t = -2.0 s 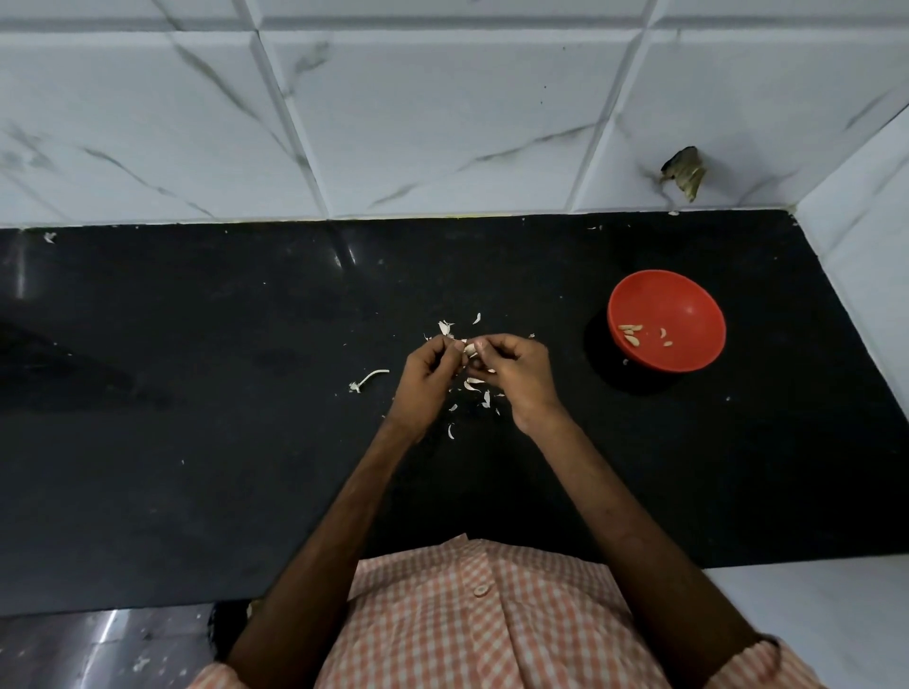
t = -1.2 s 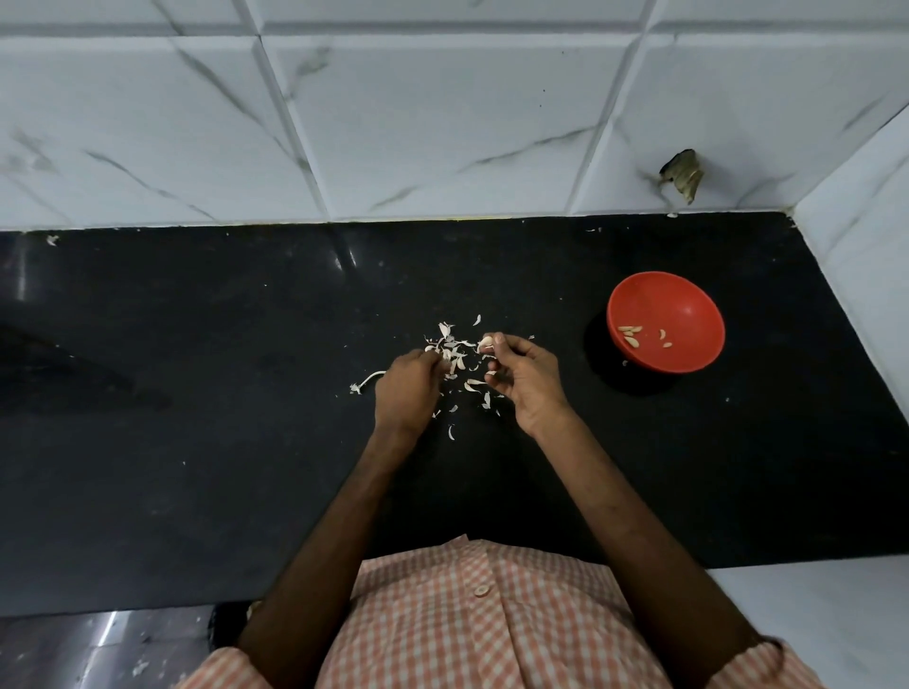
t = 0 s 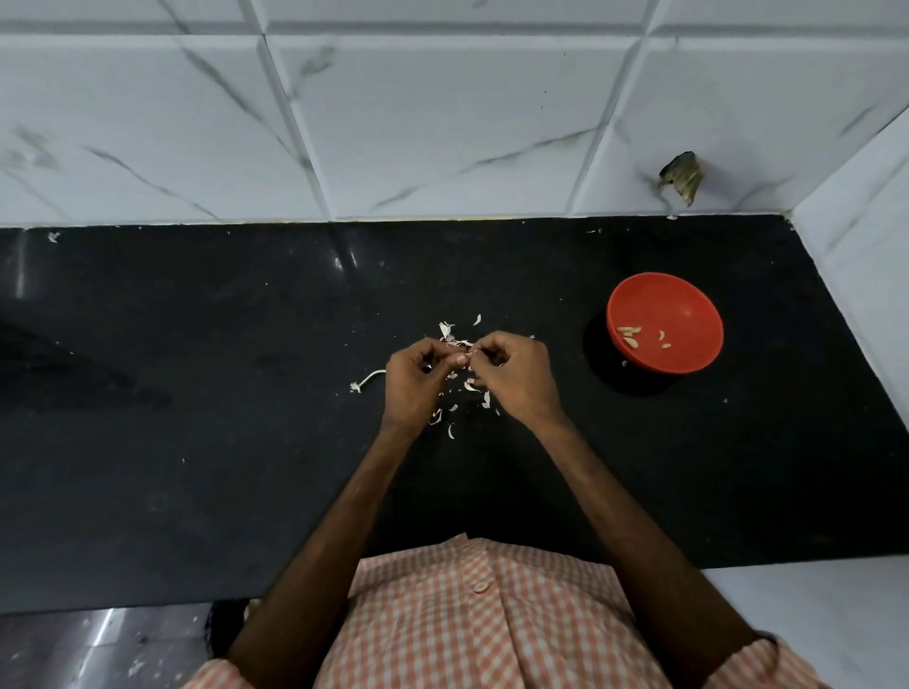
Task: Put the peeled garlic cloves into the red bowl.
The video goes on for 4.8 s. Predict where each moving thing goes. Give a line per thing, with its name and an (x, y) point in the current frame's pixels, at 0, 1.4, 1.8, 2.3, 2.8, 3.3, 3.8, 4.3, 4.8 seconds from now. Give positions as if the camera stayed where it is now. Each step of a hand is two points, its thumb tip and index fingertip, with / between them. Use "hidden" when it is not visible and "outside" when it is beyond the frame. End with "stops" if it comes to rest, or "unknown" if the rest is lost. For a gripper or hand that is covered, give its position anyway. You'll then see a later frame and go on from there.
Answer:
left hand: (464, 358)/(462, 355) (461, 351)/(463, 346) (461, 354)/(465, 351) (463, 357)/(469, 354) (459, 352)/(464, 350) (459, 351)/(464, 348) (458, 350)/(464, 342) (457, 350)/(463, 354) (454, 342)/(461, 353)

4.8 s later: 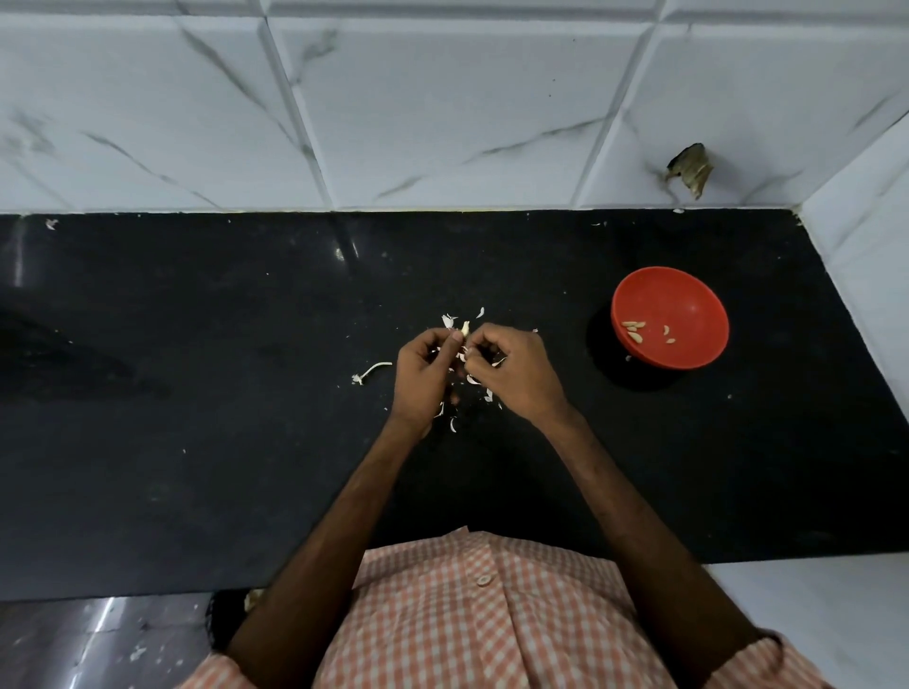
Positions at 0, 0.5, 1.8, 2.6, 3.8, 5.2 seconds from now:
garlic clove: (464, 330) (469, 333) (468, 336) (446, 323) (673, 341) (655, 350)
left hand: (458, 335)/(465, 347) (461, 337)/(462, 346) (464, 344)/(472, 355) (441, 333)/(452, 341) (613, 317)/(614, 353) (473, 361)/(478, 362)
right hand: (469, 352)/(468, 358) (487, 322)/(478, 319) (486, 347)/(479, 345) (481, 354)/(474, 336) (673, 346)/(668, 321) (506, 369)/(502, 361)

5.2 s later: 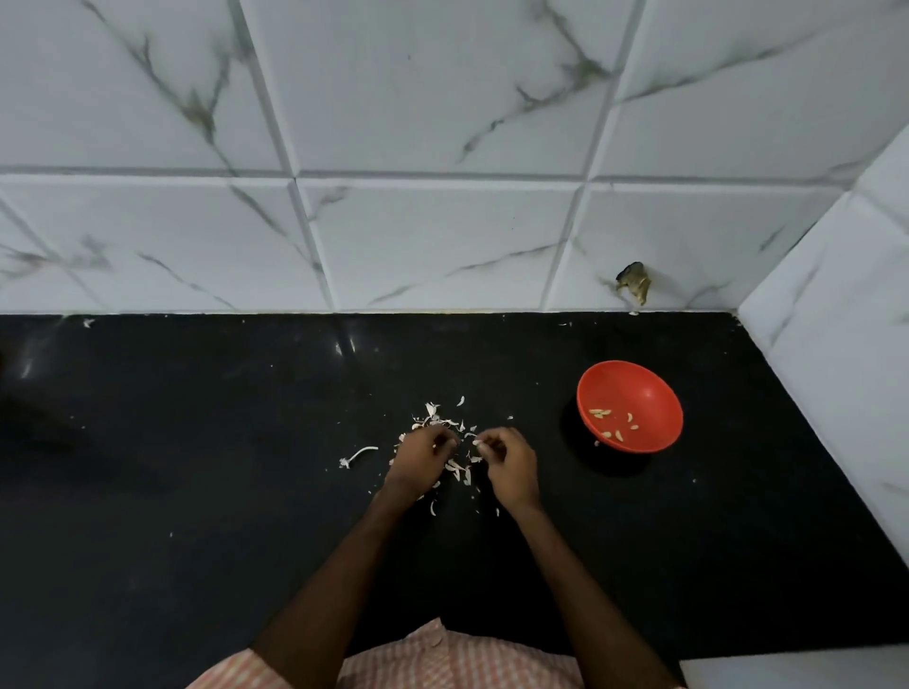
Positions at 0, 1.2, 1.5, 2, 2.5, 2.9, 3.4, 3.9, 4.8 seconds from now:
garlic clove: hidden (461, 432) (464, 424) (477, 415) (470, 424) (460, 427) (460, 425) (460, 427) (451, 411)
left hand: (451, 443)/(456, 445) (458, 432)/(448, 442) (460, 425)/(451, 438) (452, 417)/(445, 440) (448, 429)/(451, 426) (459, 427)/(449, 440) (463, 428)/(445, 448) (458, 431)/(449, 453) (450, 417)/(438, 434)
right hand: (482, 451)/(478, 444) (462, 441)/(463, 445) (460, 430)/(456, 430) (476, 417)/(475, 416) (473, 432)/(475, 420) (467, 433)/(462, 430) (471, 435)/(463, 433) (465, 436)/(461, 437) (457, 413)/(450, 413)

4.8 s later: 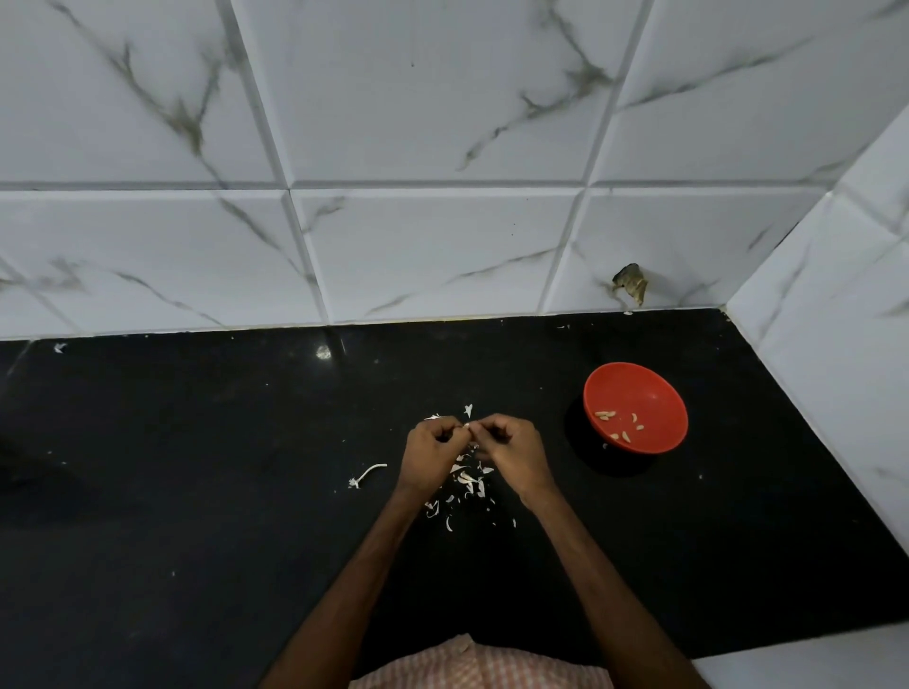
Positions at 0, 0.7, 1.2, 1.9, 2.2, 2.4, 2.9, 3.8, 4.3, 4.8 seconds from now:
garlic clove: (467, 426) (480, 423) (476, 423) (472, 414) (469, 411) (470, 408) (469, 415) (469, 414) (453, 412) (465, 414)
left hand: (466, 433)/(457, 452) (464, 439)/(455, 459) (471, 423)/(473, 438) (464, 419)/(471, 432) (465, 417)/(473, 428) (466, 415)/(471, 422) (466, 418)/(467, 426) (463, 417)/(466, 412) (447, 413)/(447, 411) (455, 415)/(448, 406)
right hand: (474, 428)/(466, 429) (490, 420)/(480, 426) (482, 420)/(475, 425) (479, 417)/(475, 415) (478, 414)/(474, 412) (474, 411)/(472, 411) (477, 414)/(476, 413) (470, 418)/(469, 426) (463, 423)/(463, 428) (468, 417)/(465, 405)

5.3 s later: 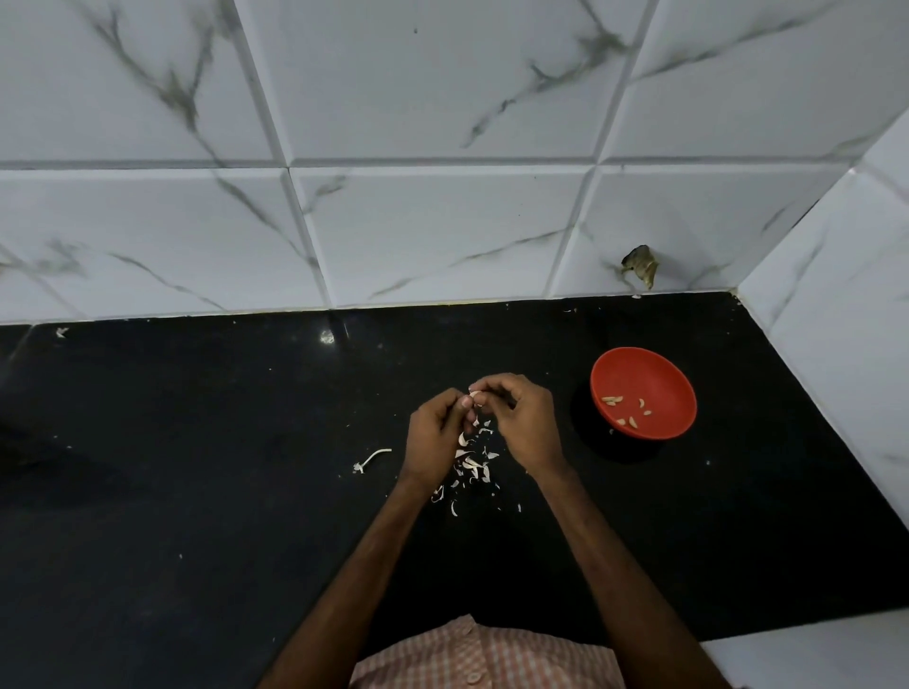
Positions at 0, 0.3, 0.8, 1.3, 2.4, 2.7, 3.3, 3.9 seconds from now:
garlic clove: (473, 395) (475, 401) (475, 399) (472, 405) (480, 408) (490, 404) (489, 394) (474, 400)
left hand: (464, 401)/(474, 419) (470, 408)/(479, 423) (477, 406)/(483, 410) (472, 408)/(480, 419) (467, 419)/(469, 441) (471, 416)/(455, 443) (463, 407)/(458, 407) (468, 402)/(467, 397)
right hand: (479, 396)/(473, 389) (479, 393)/(469, 395) (482, 392)/(466, 392) (479, 392)/(462, 398) (485, 393)/(480, 410) (497, 392)/(490, 407) (494, 391)/(487, 395) (471, 406)/(460, 409)

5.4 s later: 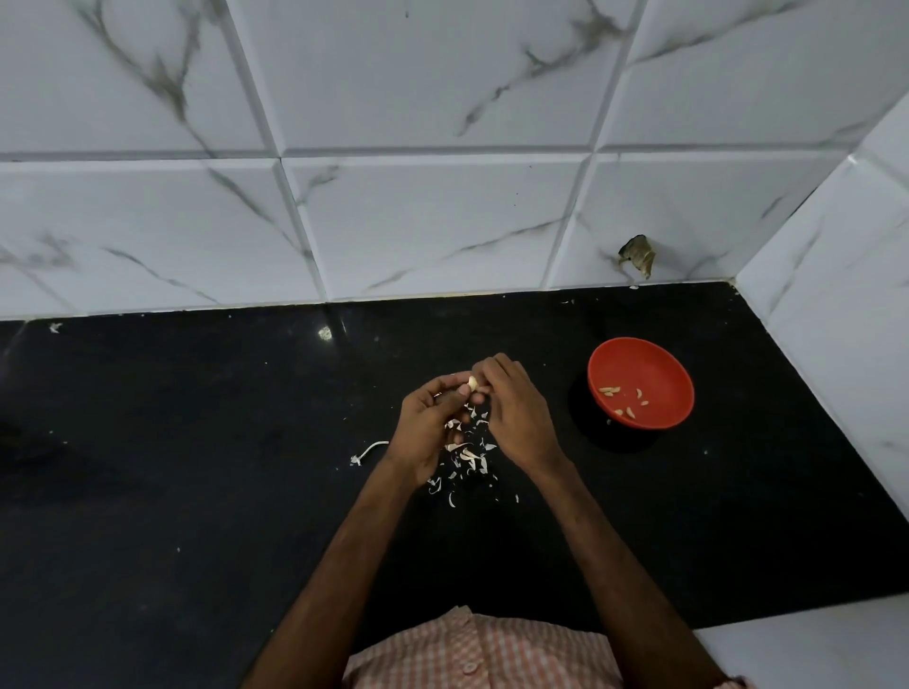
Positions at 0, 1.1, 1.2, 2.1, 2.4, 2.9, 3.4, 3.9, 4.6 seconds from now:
garlic clove: (473, 384) (460, 386) (463, 385) (626, 393) (611, 398) stops
left hand: (467, 391)/(476, 380) (455, 394)/(469, 381) (461, 393)/(469, 379) (586, 408)/(598, 412) (531, 414)/(542, 410) (453, 449)/(452, 442) (435, 437)/(437, 437) (431, 437)/(435, 438) (426, 449)/(435, 447)
right hand: (493, 393)/(475, 382) (499, 405)/(484, 384) (502, 405)/(487, 380) (664, 390)/(639, 392) (637, 387)/(633, 382) (500, 438)/(491, 427) (464, 451)/(463, 435) (457, 452)/(454, 438) (466, 446)/(461, 442)

